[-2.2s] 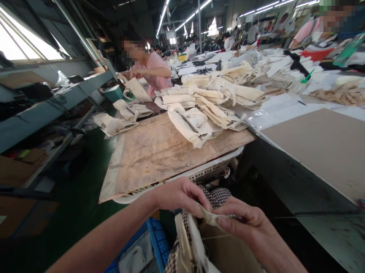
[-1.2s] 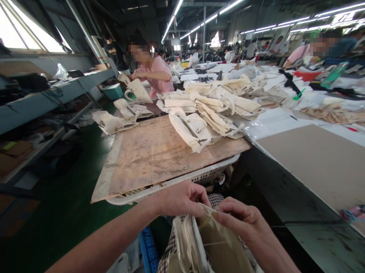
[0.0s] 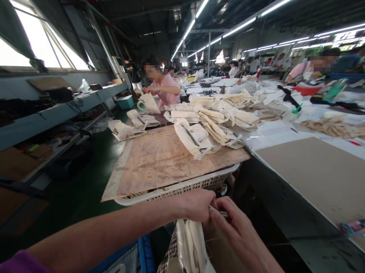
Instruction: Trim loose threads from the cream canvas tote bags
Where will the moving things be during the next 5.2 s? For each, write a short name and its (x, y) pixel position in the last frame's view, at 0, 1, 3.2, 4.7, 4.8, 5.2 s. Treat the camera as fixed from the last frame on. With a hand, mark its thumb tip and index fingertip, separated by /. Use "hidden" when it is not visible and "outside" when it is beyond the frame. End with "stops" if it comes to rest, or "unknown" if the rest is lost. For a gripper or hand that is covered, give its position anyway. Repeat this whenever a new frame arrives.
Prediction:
cream canvas tote bag: (200, 247) (199, 247) (213, 234) (196, 249) (194, 251) (183, 253)
left hand: (208, 225)/(212, 212) (194, 220)/(200, 220) outside/(197, 261) (184, 228)/(182, 239) (183, 231)/(179, 242) (174, 251)/(178, 233)
right hand: (213, 209)/(211, 216) (210, 217)/(203, 217) unknown

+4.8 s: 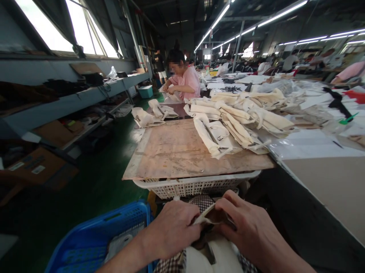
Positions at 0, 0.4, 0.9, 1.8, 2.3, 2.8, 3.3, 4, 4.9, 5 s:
cream canvas tote bag: (211, 247) (201, 247) (193, 235) (199, 238) (203, 240) (202, 238) (202, 239) (211, 229) (211, 237) (211, 236)
left hand: (201, 225)/(196, 234) (192, 242)/(196, 226) (179, 230)/(185, 228) (203, 207)/(196, 213) (207, 209)/(199, 217) (208, 206)/(199, 214) (209, 210)/(206, 209) (191, 197)/(199, 198) (191, 210)/(206, 200) (193, 211)/(207, 202)
right hand: (225, 222)/(221, 220) (212, 205)/(214, 214) (209, 205)/(209, 214) (210, 207)/(211, 215) (217, 212)/(216, 217) (216, 206)/(218, 214) (213, 204)/(219, 214) (216, 240)/(239, 261) (232, 233)/(216, 212) (223, 225)/(211, 205)

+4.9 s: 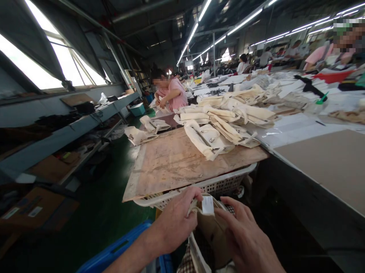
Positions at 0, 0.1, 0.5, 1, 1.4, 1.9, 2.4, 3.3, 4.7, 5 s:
cream canvas tote bag: (212, 241) (211, 240) (209, 244) (212, 254) (226, 263) (226, 252) (224, 250) (218, 239) (219, 239) (215, 245)
left hand: (188, 217)/(202, 204) (191, 218)/(203, 206) (190, 218)/(195, 207) (207, 227)/(211, 220) (220, 222)/(219, 230) (227, 214)/(222, 218) (228, 210)/(223, 216) (214, 207)/(211, 214) (216, 209)/(212, 210) (217, 218)/(210, 198)
right hand: (234, 233)/(215, 214) (223, 226)/(209, 208) (216, 227)/(205, 232) (229, 251)/(211, 245) (239, 257)/(231, 218) (235, 239)/(226, 224) (235, 229)/(230, 239) (232, 228)/(222, 222) (229, 231)/(217, 221) (222, 230)/(213, 226)

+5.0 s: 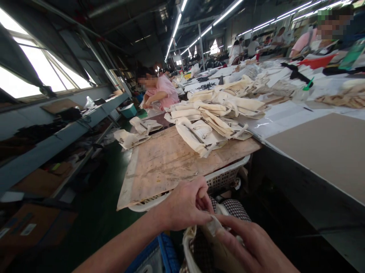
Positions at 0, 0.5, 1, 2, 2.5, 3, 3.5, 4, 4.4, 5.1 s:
cream canvas tote bag: (209, 250) (208, 248) (216, 251) (206, 251) (210, 249) (207, 248) (201, 247) (200, 250) (199, 254) (206, 242)
left hand: (210, 220)/(202, 201) (197, 242)/(196, 221) (202, 233)/(205, 226) (191, 224)/(196, 227) (197, 220)/(206, 227) (196, 220)/(199, 216) (194, 222)/(195, 222) (190, 221)/(191, 226) (197, 221)/(190, 225) (200, 214)/(191, 223)
right hand: (216, 233)/(207, 229) (207, 215)/(203, 212) (225, 218)/(219, 215) (207, 217)/(211, 228) (208, 217)/(206, 222) (209, 218)/(210, 223) (205, 213)/(204, 219) (205, 216)/(202, 220) (204, 220)/(199, 225) (216, 218)/(208, 208)

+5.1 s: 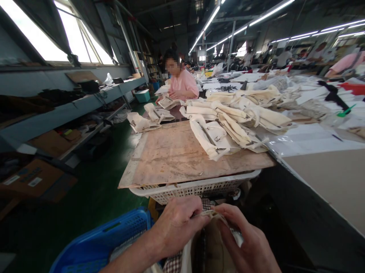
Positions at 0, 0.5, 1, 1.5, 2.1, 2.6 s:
cream canvas tote bag: (208, 247) (209, 249) (207, 252) (212, 249) (216, 246) (213, 247)
left hand: (206, 217)/(196, 223) (204, 220)/(202, 221) (205, 219)/(209, 223) (210, 216)/(211, 222) (211, 213)/(210, 219) (211, 215)/(215, 223)
right hand: (222, 226)/(216, 213) (219, 222)/(215, 221) (221, 224)/(213, 223) (221, 221)/(223, 212) (225, 220)/(218, 212) (222, 218)/(216, 220)

